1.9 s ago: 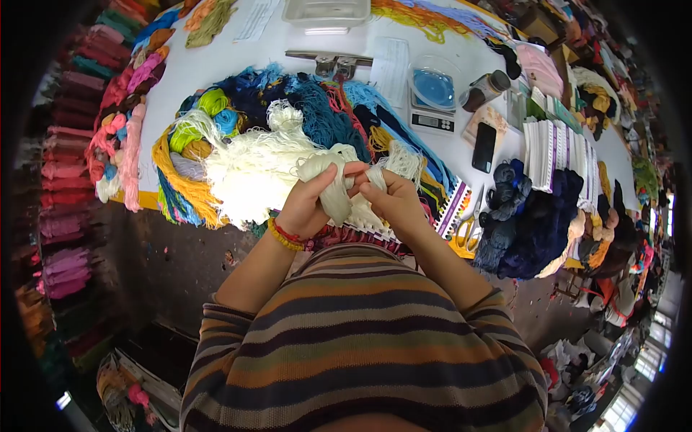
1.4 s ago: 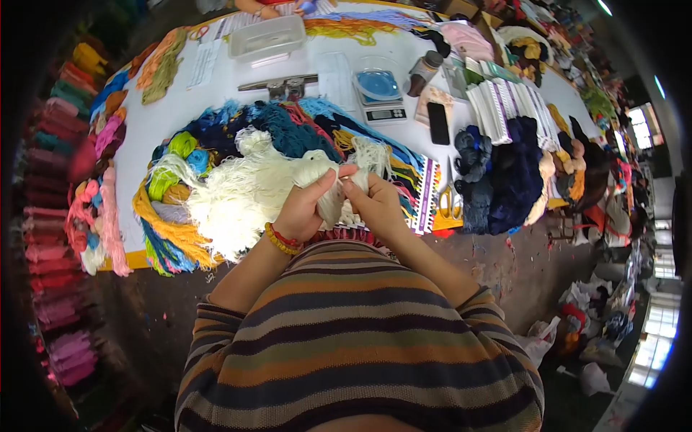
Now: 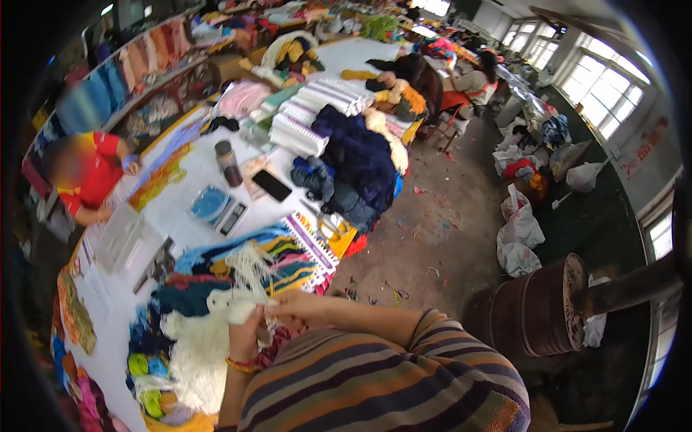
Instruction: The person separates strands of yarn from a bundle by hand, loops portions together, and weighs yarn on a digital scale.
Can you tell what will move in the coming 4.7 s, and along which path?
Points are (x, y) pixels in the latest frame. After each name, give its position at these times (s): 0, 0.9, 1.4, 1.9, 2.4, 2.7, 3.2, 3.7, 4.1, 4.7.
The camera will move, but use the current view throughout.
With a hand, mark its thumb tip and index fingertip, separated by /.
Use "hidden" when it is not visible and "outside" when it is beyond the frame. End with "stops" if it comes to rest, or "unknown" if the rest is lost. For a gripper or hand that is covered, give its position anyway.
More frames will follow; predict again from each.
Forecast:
large white yarn bundle: (203, 351) (214, 341) (176, 363) (184, 365) (191, 351) (192, 344) stops
small white yarn skein: (251, 272) (238, 275) (230, 276) (241, 279) (242, 273) (245, 267) (246, 268) (243, 272) (240, 275) (304, 196)
left hand: (258, 308)/(259, 308) (159, 314)/(160, 298) (178, 310)/(185, 284) (197, 306)/(206, 291) (229, 304)/(247, 285) (244, 307)/(248, 287) (246, 318)/(249, 291) (237, 313)/(237, 297) (231, 319)/(236, 317) (98, 410)/(100, 407)
right hand: (267, 308)/(272, 315) (266, 191)/(275, 188) (221, 291)/(226, 283) (246, 321)/(244, 311) (243, 314)/(242, 307) (248, 308)/(249, 303) (252, 310)/(253, 307) (251, 302)/(254, 305) (246, 281)/(259, 292) (341, 140)/(350, 143)

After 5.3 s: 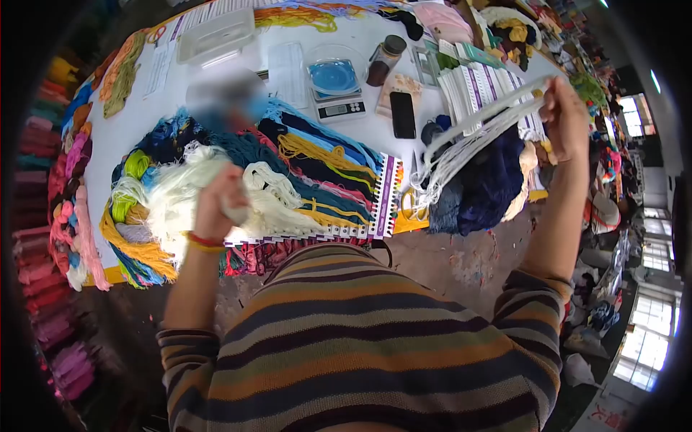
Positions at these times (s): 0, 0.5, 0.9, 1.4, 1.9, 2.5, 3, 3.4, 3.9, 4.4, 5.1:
large white yarn bundle: (189, 194) (196, 195) (197, 182) (199, 189) (209, 193) (214, 188) (214, 183) (214, 183) (187, 200) (159, 245) (170, 239)
small white yarn skein: (476, 132) (381, 15) (334, 59) (331, 75) (331, 75) (331, 75) (331, 75) (331, 73) (315, 121) (257, 199) (259, 204)
left hand: (223, 172)/(233, 172) (257, 204)/(270, 206) (252, 206)/(268, 205) (259, 218)/(267, 225) (282, 199)/(290, 192) (277, 206)/(283, 208) (278, 218)/(283, 222) (272, 224)/(278, 228) (244, 220)/(250, 228) (204, 222)/(225, 215) (235, 251)/(248, 247)

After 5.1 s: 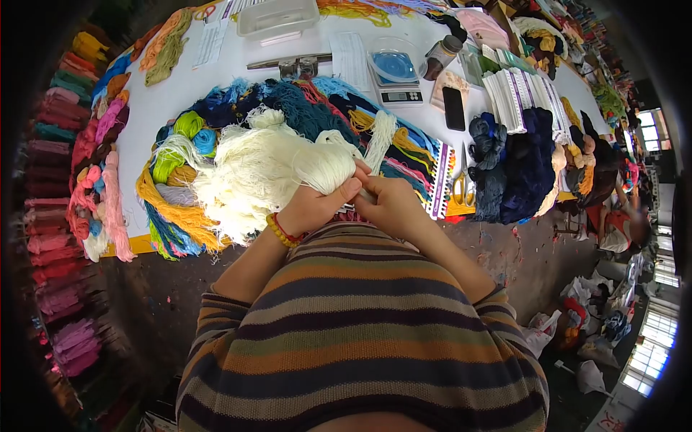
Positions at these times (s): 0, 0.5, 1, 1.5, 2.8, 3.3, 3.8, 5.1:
large white yarn bundle: (265, 171) (265, 173) (266, 175) (264, 175) (273, 169) (266, 166) (227, 161) (275, 133)
small white yarn skein: (378, 144) (377, 148) (377, 149) (377, 149) (380, 150) (380, 148) (510, 142) (429, 4)
left hand: (355, 182)/(366, 181) (352, 179)/(361, 183) (363, 185)/(369, 188) (350, 172)/(371, 177) (365, 184)/(375, 185) (341, 165)/(349, 172) (142, 136)/(147, 134) (340, 145)/(346, 148)
right hand: (354, 198)/(361, 192) (359, 198)/(362, 201) (385, 178)/(366, 185) (363, 190)/(360, 194) (379, 191)/(370, 196) (391, 179)/(388, 192) (586, 151)/(579, 161) unknown

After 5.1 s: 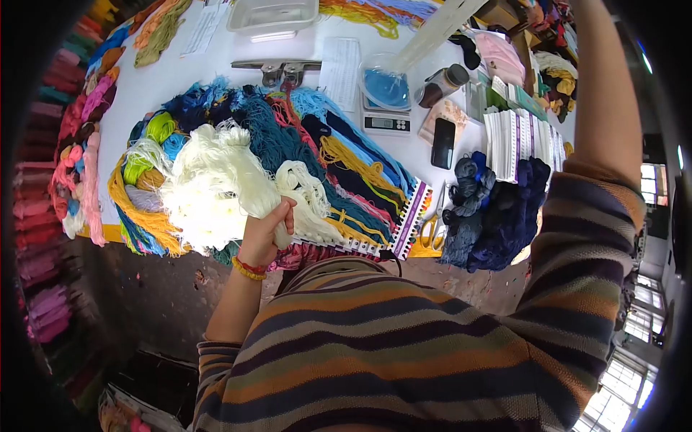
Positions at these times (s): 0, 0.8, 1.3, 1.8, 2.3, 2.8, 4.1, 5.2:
large white yarn bundle: (220, 184) (236, 176) (249, 171) (268, 166) (267, 164) (274, 205) (235, 260) (227, 252)
small white yarn skein: (435, 32) (384, 89) (384, 89) (384, 89) (389, 88) (490, 146) (371, 211) (332, 219)
left hand: (286, 203)/(293, 204) (298, 212)/(302, 215) (309, 214)/(311, 218) (330, 212)/(330, 218) (331, 216)/(328, 222) (334, 206)/(342, 214) (331, 283)/(359, 256) (318, 269)/(346, 249)

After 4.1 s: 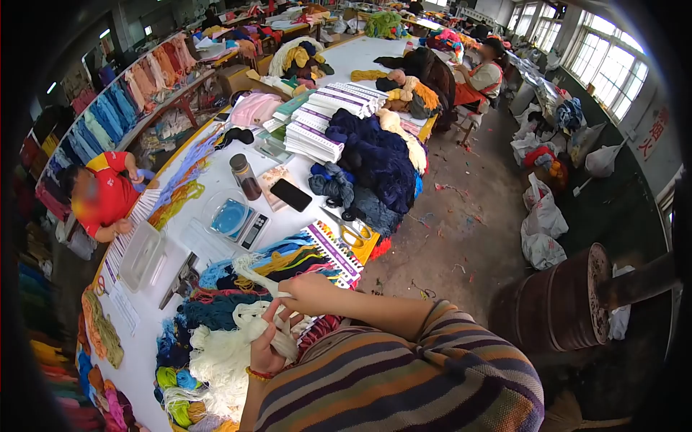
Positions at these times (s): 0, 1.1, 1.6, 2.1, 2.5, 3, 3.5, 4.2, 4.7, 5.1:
small white yarn skein: (257, 276) (245, 301) (239, 300) (234, 299) (232, 300) (234, 297) (235, 296) (236, 296) (241, 295) (253, 289)
left hand: (269, 323)/(276, 299) (256, 325)/(262, 303) (241, 323)/(259, 304) (258, 332)/(257, 310) (251, 335)/(249, 315) (261, 333)/(255, 313) (262, 331)/(252, 310) (257, 338)/(251, 313) (261, 336)/(258, 320) (265, 335)/(262, 310)
right hand: (285, 300)/(290, 296) (271, 320)/(270, 311) (268, 332)/(265, 322) (267, 331)/(269, 326) (262, 326)/(264, 323) (267, 329)/(266, 322) (272, 324)/(273, 322) (268, 325)/(271, 326) (266, 334)/(273, 323) (270, 327)/(278, 325)

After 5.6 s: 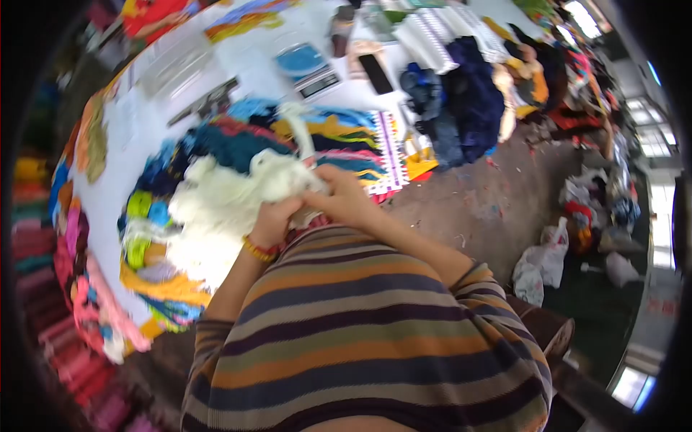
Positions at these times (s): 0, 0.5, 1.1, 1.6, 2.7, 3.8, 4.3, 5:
small white yarn skein: (301, 132) (287, 135) (287, 140) (291, 133) (382, 109) (487, 46) (390, 31) (301, 38)
left hand: (298, 199)/(307, 176) (298, 193)/(304, 167) (298, 188)/(300, 178) (273, 170)/(283, 173) (86, 254)/(86, 247) (248, 160)/(250, 169) unknown
right hand: (305, 195)/(308, 182) (313, 193)/(315, 194) (307, 195)/(309, 201) (305, 164)/(306, 180) (468, 79)/(471, 90) (497, 5)/(498, 14) unknown

